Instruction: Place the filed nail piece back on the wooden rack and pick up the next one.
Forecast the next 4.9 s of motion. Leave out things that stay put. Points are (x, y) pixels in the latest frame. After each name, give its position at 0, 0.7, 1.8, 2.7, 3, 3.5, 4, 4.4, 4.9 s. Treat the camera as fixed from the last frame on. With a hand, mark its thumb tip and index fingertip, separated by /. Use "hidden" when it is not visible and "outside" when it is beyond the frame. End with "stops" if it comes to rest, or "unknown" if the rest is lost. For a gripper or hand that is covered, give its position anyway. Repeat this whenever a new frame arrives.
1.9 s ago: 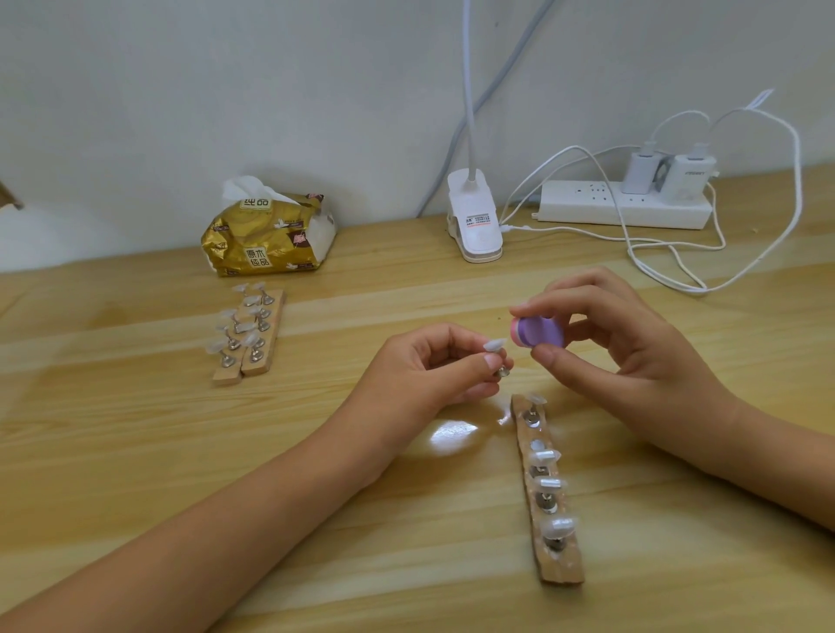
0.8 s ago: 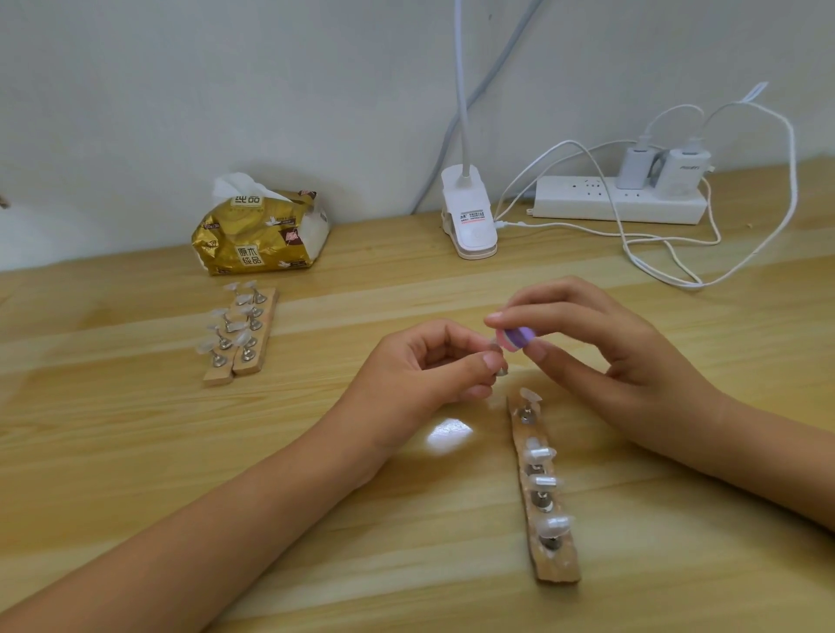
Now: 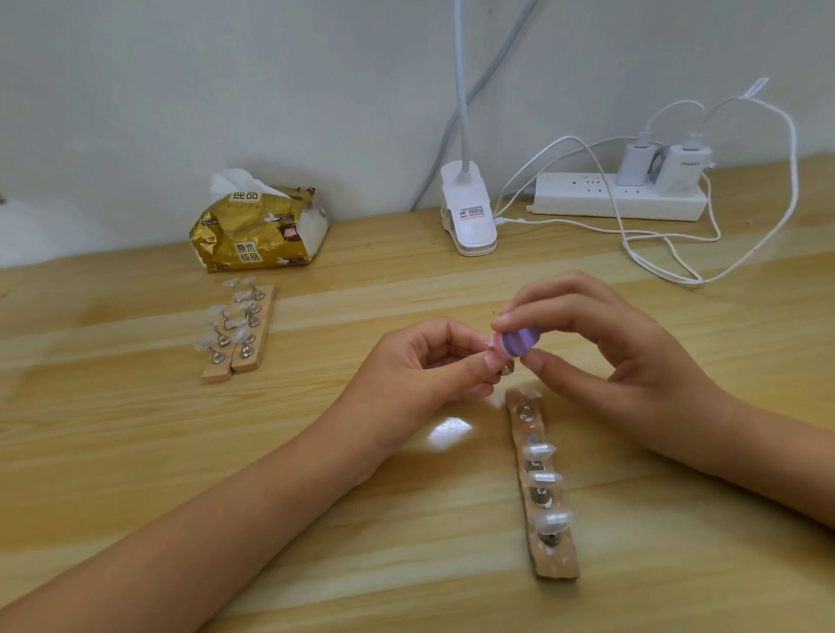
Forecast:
purple and pink nail buffer: (515, 342) (515, 333) (508, 332) (516, 324) (521, 339) (520, 347) (509, 341) (514, 344) (541, 297)
nail tip on metal stand: (502, 359) (502, 357) (497, 355) (507, 348) (512, 358) (510, 362) (507, 361) (507, 360) (505, 336)
left hand: (501, 361)/(500, 353) (502, 360)/(497, 356) (500, 361)/(495, 357) (501, 360)/(515, 353) (506, 361)/(518, 360) (506, 361)/(511, 372) (507, 362)/(510, 373) (516, 363)/(515, 375) (500, 345)/(515, 337)
right hand: (521, 353)/(498, 327) (525, 347)/(498, 322) (516, 346)/(496, 317) (533, 336)/(506, 305) (522, 337)/(499, 320) (521, 342)/(496, 323) (525, 346)/(491, 325) (521, 348)/(492, 328) (547, 311)/(526, 281)

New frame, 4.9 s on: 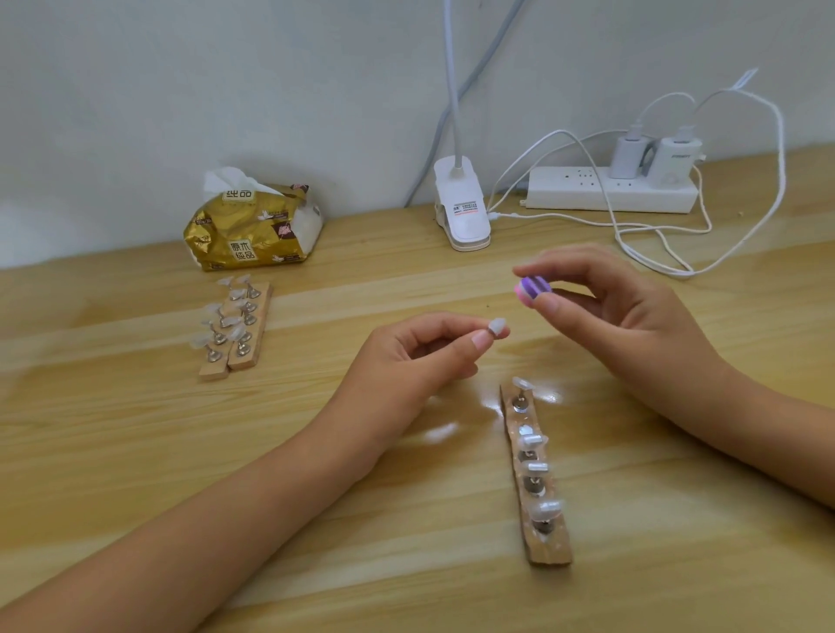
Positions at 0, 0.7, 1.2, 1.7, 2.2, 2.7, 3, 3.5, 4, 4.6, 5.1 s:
purple and pink nail buffer: (532, 290) (515, 327) (519, 321) (533, 301) (511, 332) (503, 354) (533, 288) (524, 314) (530, 295) (524, 331) (522, 310)
nail tip on metal stand: (497, 329) (494, 340) (498, 345) (489, 332) (500, 347) (498, 339) (496, 334) (501, 339) (480, 321) (497, 337) (504, 343)
left hand: (492, 338)/(508, 330) (497, 353)/(496, 349) (499, 358)/(497, 356) (494, 346)/(490, 341) (492, 351)/(505, 352) (498, 353)/(500, 352) (487, 343)/(495, 337) (487, 346)/(501, 342) (481, 334)/(491, 324) (502, 350)/(497, 354) (499, 352)/(505, 356)
right hand: (539, 304)/(518, 275) (510, 339)/(505, 311) (512, 338)/(509, 312) (534, 318)/(520, 286) (511, 341)/(489, 319) (507, 345)/(482, 325) (532, 297)/(517, 272) (507, 327)/(494, 299) (530, 307)/(523, 270) (519, 341)/(511, 312) (518, 321)/(505, 303)

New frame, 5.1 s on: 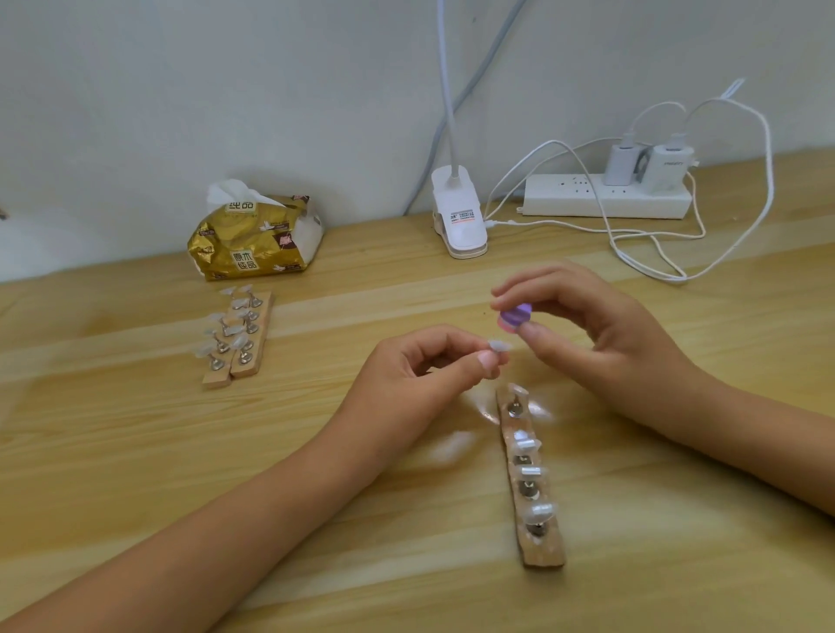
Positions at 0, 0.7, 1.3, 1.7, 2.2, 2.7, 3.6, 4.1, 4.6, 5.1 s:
purple and pink nail buffer: (515, 317) (505, 340) (518, 326) (536, 299) (528, 326) (559, 270) (562, 275) (547, 288) stops
nail tip on metal stand: (498, 350) (500, 354) (499, 350) (499, 347) (485, 339) (493, 367) (520, 426) (530, 424) stops
nail tip on metal stand: (526, 452) (526, 452) (526, 452) (526, 452) (526, 452) (526, 452) (526, 452) (526, 452) (551, 446) (525, 390)
wooden nail rack strip: (530, 478) (530, 478) (530, 478) (530, 478) (530, 478) (530, 478) (530, 478) (544, 476) (555, 478) (548, 470)
left hand: (493, 359)/(499, 363) (492, 358)/(506, 357) (496, 355)/(508, 354) (496, 362)/(501, 351) (486, 351)/(491, 340) (505, 379)/(506, 373) (518, 436)/(523, 416) (523, 440)/(526, 427) (552, 454)/(542, 446) (521, 407)/(536, 406)
right hand: (512, 329)/(499, 311) (512, 335)/(494, 319) (521, 327)/(496, 311) (544, 296)/(521, 282) (527, 339)/(484, 311) (562, 268)/(547, 252) (574, 260)/(551, 255) (555, 271)/(533, 267) (553, 277)/(526, 272) (561, 270)/(530, 267)

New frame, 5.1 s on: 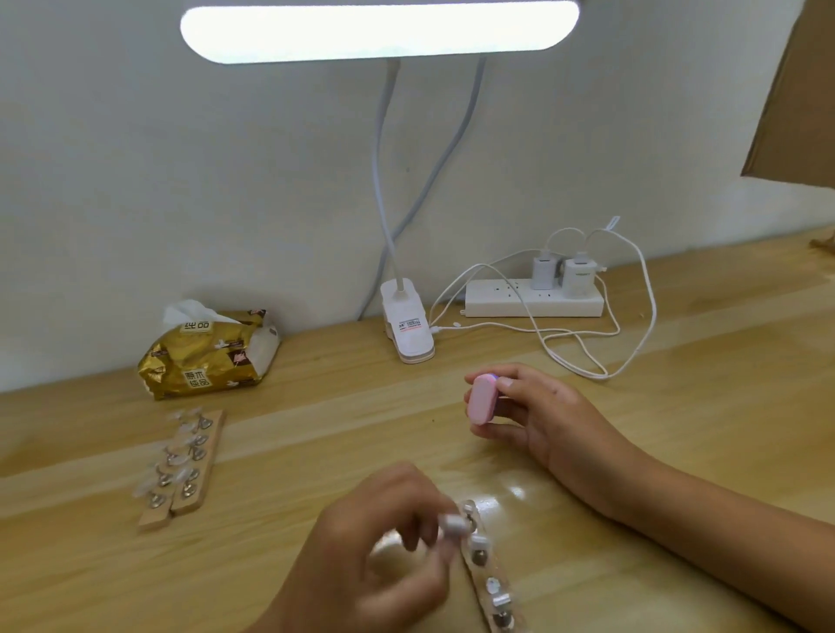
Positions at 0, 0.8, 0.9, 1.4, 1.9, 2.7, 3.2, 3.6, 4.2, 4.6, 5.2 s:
purple and pink nail buffer: (483, 398) (448, 453) (451, 448) (447, 451) (459, 456) (454, 465) (453, 454) (454, 449) (452, 446) (450, 449) (448, 456)
nail tip on metal stand: (453, 529) (421, 468) (422, 469) (433, 478) (435, 484) (432, 486) (433, 478) (439, 480) (437, 482) stops
left hand: (458, 538)/(470, 537) (425, 464)/(446, 466) (427, 466)/(449, 469) (439, 478)/(459, 482) (442, 480)/(464, 484) (444, 482)/(462, 485) (441, 482)/(444, 477) (444, 483)/(436, 488) stops
right hand: (494, 382)/(466, 382) (457, 465)/(429, 441) (458, 466)/(432, 441) (455, 453)/(432, 439) (463, 458)/(437, 438) (454, 463)/(438, 438) (455, 455)/(437, 432) (462, 447)/(441, 431) (457, 441)/(436, 425) (465, 446)/(437, 429) (460, 448)/(436, 433)

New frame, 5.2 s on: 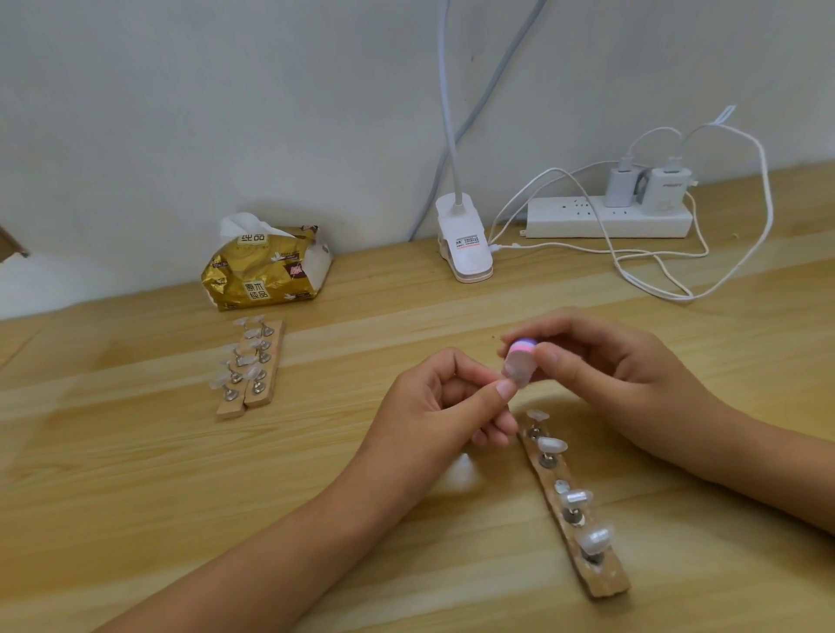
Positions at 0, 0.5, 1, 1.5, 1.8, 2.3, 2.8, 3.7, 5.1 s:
purple and pink nail buffer: (521, 362) (527, 351) (526, 353) (525, 354) (519, 368) (542, 343) (542, 342) (537, 360) (515, 357)
right hand: (535, 354)/(507, 339) (540, 343)/(514, 333) (541, 351)/(515, 336) (543, 350)/(514, 336) (536, 358)/(506, 347) (561, 329)/(536, 306) (569, 329)/(543, 302) (552, 345)/(522, 326) (531, 363)/(496, 334)

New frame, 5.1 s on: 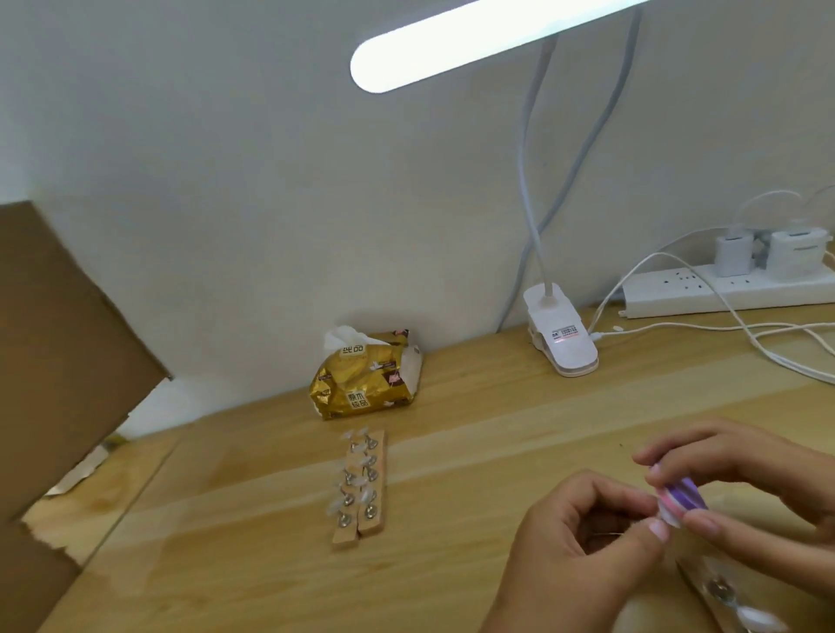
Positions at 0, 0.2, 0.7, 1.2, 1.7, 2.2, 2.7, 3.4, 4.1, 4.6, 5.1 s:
purple and pink nail buffer: (681, 499) (682, 494) (690, 434) (689, 418) (689, 458) (681, 499) (673, 471) (680, 500) (685, 474) (681, 518) (690, 452)
nail tip on metal stand: (667, 517) (668, 519) (629, 496) (700, 553) (661, 529) (663, 515) (659, 506) (668, 518) (670, 522) (675, 537) (674, 514)
left hand: (676, 540)/(672, 525) (639, 524)/(636, 513) (587, 467)/(579, 467) (624, 504)/(596, 502) (688, 530)/(673, 530) (678, 532)/(685, 511) (669, 523)/(676, 518) (679, 520)/(682, 530) (671, 526)/(674, 530) (682, 530)/(696, 547) (681, 530)/(689, 510)
right hand: (708, 510)/(645, 464) (697, 501)/(643, 462) (693, 456)/(663, 434) (724, 438)/(670, 408) (681, 433)/(654, 444) (684, 505)/(648, 468) (691, 495)/(637, 457) (694, 510)/(637, 480) (681, 484)/(639, 447) (696, 514)/(643, 492) (689, 475)/(659, 433)

